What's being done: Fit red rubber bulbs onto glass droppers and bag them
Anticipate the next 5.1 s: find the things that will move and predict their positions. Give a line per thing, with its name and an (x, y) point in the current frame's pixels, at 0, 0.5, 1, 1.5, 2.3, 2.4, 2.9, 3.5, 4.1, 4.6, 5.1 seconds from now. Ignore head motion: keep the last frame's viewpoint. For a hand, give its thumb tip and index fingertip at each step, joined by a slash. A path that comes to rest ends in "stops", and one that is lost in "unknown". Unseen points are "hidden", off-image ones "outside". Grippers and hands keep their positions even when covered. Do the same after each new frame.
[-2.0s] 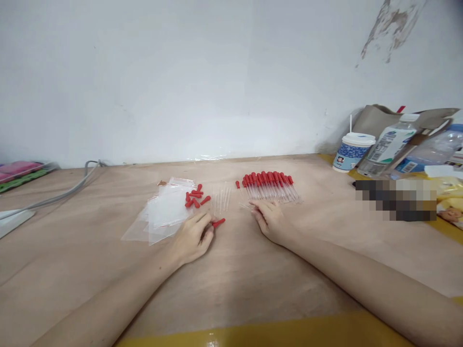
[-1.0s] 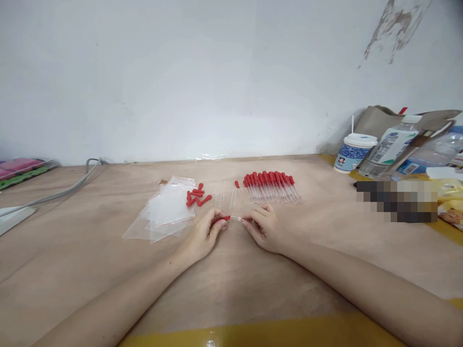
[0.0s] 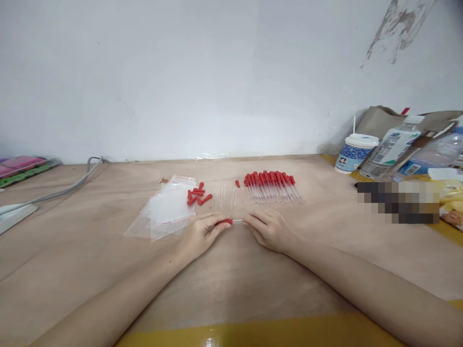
red rubber bulb: (226, 222) (227, 225) (225, 229) (226, 230) (243, 178) (242, 179) (241, 183) stops
clear glass dropper tube: (240, 222) (241, 225) (239, 229) (238, 229) (249, 191) (246, 191) stops
red rubber bulb: (207, 199) (207, 199) (207, 199) (207, 199) (207, 199) (207, 199) (207, 199) (212, 203) (214, 206) (211, 203) (223, 217)
clear glass dropper tube: (234, 198) (234, 198) (234, 198) (234, 198) (234, 198) (234, 198) (234, 198) (241, 203) (251, 207) (246, 210) (240, 218)
left hand: (228, 225)/(232, 220) (230, 228)/(233, 225) (231, 232)/(234, 228) (232, 233)/(235, 231) (219, 218)/(214, 212) (219, 218)/(213, 212) (200, 204)/(199, 198) (209, 206)/(204, 204) (211, 207)/(216, 203) (208, 207)/(218, 199) (228, 222)/(219, 219)
right hand: (250, 224)/(243, 223) (248, 227)/(244, 228) (244, 229)/(240, 233) (239, 228)/(240, 239) (248, 187)/(252, 195) (245, 185)/(250, 190) (237, 194)/(241, 194) (250, 207)/(252, 209) (254, 212)/(245, 207) (254, 214)/(247, 214) (246, 222)/(242, 222)

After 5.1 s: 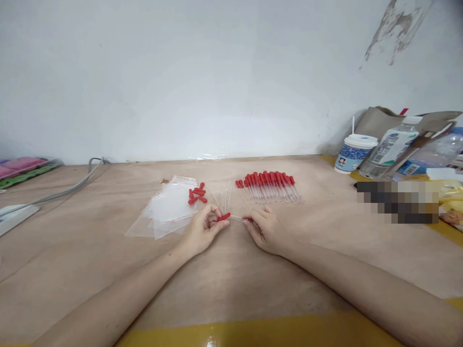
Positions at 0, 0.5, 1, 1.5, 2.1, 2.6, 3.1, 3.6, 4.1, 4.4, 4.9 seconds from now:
red rubber bulb: (224, 217) (224, 219) (227, 226) (224, 223) (224, 227) (225, 229) (234, 198) (243, 181) stops
clear glass dropper tube: (240, 218) (240, 220) (241, 226) (239, 222) (239, 227) (238, 229) (244, 209) (247, 192) stops
clear glass dropper tube: (229, 200) (229, 200) (229, 200) (229, 200) (229, 200) (229, 200) (229, 200) (229, 200) (230, 199) (239, 212) (242, 221)
left hand: (228, 222)/(220, 219) (229, 224)/(231, 222) (229, 228)/(234, 230) (228, 227)/(231, 220) (229, 231)/(231, 229) (230, 232)/(232, 230) (221, 219)/(221, 211) (221, 214)/(214, 215) (200, 202)/(206, 194) (206, 206)/(205, 202) (207, 207)/(206, 205)
right hand: (247, 222)/(242, 222) (245, 224)/(240, 224) (246, 226)/(241, 228) (247, 225)/(242, 222) (246, 228)/(242, 229) (241, 229)/(241, 234) (246, 213)/(246, 219) (247, 188)/(251, 190) (229, 199)/(235, 201) (241, 212)/(246, 216) (250, 222)/(253, 225)

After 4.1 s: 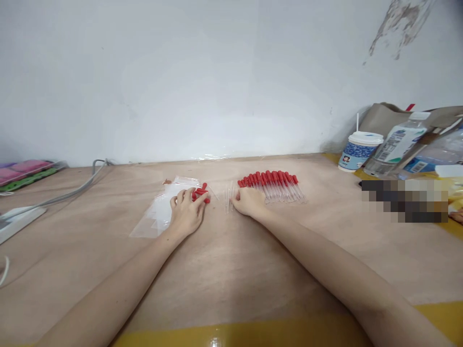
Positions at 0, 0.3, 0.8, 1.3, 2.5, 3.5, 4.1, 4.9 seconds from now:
red rubber bulb: (207, 200) (206, 203) (206, 205) (223, 217) (228, 224) (227, 228) (227, 223) (228, 222)
clear glass dropper tube: (233, 200) (242, 212) (246, 221) (242, 214) (242, 224) (241, 227) (241, 223) (242, 222)
left hand: (202, 203)/(208, 194) (209, 206)/(208, 202) (210, 207)/(208, 205) (227, 220)/(226, 216) (232, 228)/(233, 225) (234, 231)/(234, 230) (230, 225)/(233, 225) (226, 221)/(228, 219)
right hand: (231, 199)/(238, 201) (244, 212)/(249, 216) (253, 222)/(256, 225) (251, 219)/(243, 217) (250, 226)/(243, 223) (244, 227)/(243, 231) (246, 223)/(246, 227) (248, 221)/(249, 227)

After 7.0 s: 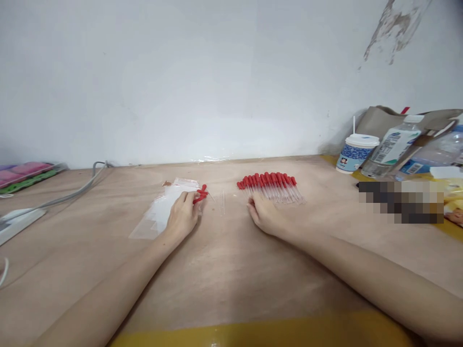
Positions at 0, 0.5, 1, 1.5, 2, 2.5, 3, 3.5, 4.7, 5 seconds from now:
red rubber bulb: (198, 200) (227, 220) (228, 227) (227, 227) (227, 229) (226, 226) (258, 171) (262, 178) stops
clear glass dropper tube: (245, 202) (243, 218) (241, 226) (242, 224) (242, 228) (240, 226) (265, 183) (266, 189) stops
clear glass dropper tube: (224, 202) (224, 202) (224, 202) (224, 202) (224, 202) (224, 202) (224, 202) (224, 202) (242, 209) (246, 211)
left hand: (199, 202)/(202, 196) (230, 222)/(231, 222) (230, 228)/(233, 229) (233, 231)/(234, 227) (233, 234)/(235, 230) (231, 230)/(234, 226) (222, 223)/(226, 219) (222, 222)/(226, 222) (198, 198)/(191, 198) (194, 196)/(189, 196)
right hand: (250, 205)/(247, 205) (252, 222)/(245, 220) (248, 225)/(241, 225) (248, 225)/(243, 226) (249, 227)/(246, 231) (245, 227)/(246, 230) (264, 183)/(266, 188) (262, 187)/(268, 193) (251, 212)/(253, 216) (254, 215)/(249, 212)

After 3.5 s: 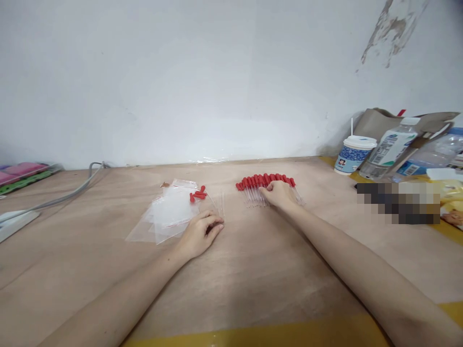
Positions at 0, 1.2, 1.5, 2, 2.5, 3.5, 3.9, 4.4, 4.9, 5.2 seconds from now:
red rubber bulb: (192, 198) (190, 196) (189, 196) (224, 224) (225, 223) (227, 226) (227, 231) (231, 225) (248, 177) (250, 179)
clear glass dropper tube: (224, 203) (241, 211) (245, 213) (242, 220) (241, 224) (242, 225) (242, 229) (245, 224) (253, 190) (253, 190)
left hand: (221, 224)/(225, 224) (197, 199)/(189, 200) (192, 198)/(187, 198) (224, 227)/(230, 224) (230, 226)/(232, 223) (230, 230)/(233, 224) (232, 235)/(234, 230) (224, 225)/(223, 209) (208, 216)/(203, 205) (208, 216)/(204, 206)
right hand: (261, 188)/(267, 195) (250, 214)/(252, 218) (253, 216)/(248, 213) (250, 224)/(244, 222) (247, 229)/(244, 228) (251, 226)/(247, 226) (247, 228)/(244, 231) (247, 222)/(248, 226) (251, 186)/(254, 193) (249, 186)/(255, 192)

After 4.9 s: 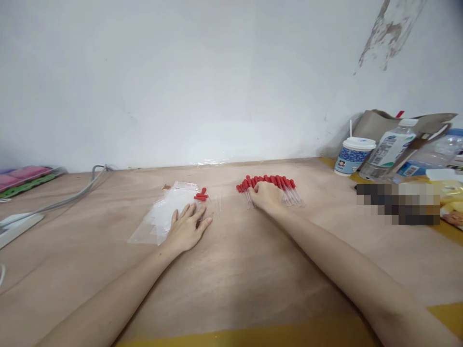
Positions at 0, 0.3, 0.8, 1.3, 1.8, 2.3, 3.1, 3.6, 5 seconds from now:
red rubber bulb: (200, 198) (200, 198) (200, 198) (202, 203) (203, 207) (223, 222) (227, 230) (229, 231) (227, 226)
clear glass dropper tube: (220, 203) (220, 203) (220, 205) (236, 208) (237, 204) (249, 219) (241, 230) (241, 229) (242, 225)
left hand: (210, 218)/(205, 207) (210, 218)/(205, 208) (209, 220)/(207, 209) (210, 205)/(207, 207) (203, 211)/(206, 209) (224, 227)/(224, 226) (231, 234)/(236, 228) (232, 234)/(236, 231) (233, 229)/(234, 227)
right hand: (252, 188)/(255, 194) (249, 187)/(255, 193) (218, 219)/(216, 205) (238, 217)/(242, 218) (239, 204)/(243, 204) (260, 220)/(251, 218) (249, 234)/(243, 233) (247, 228)/(238, 229) (249, 224)/(247, 228)

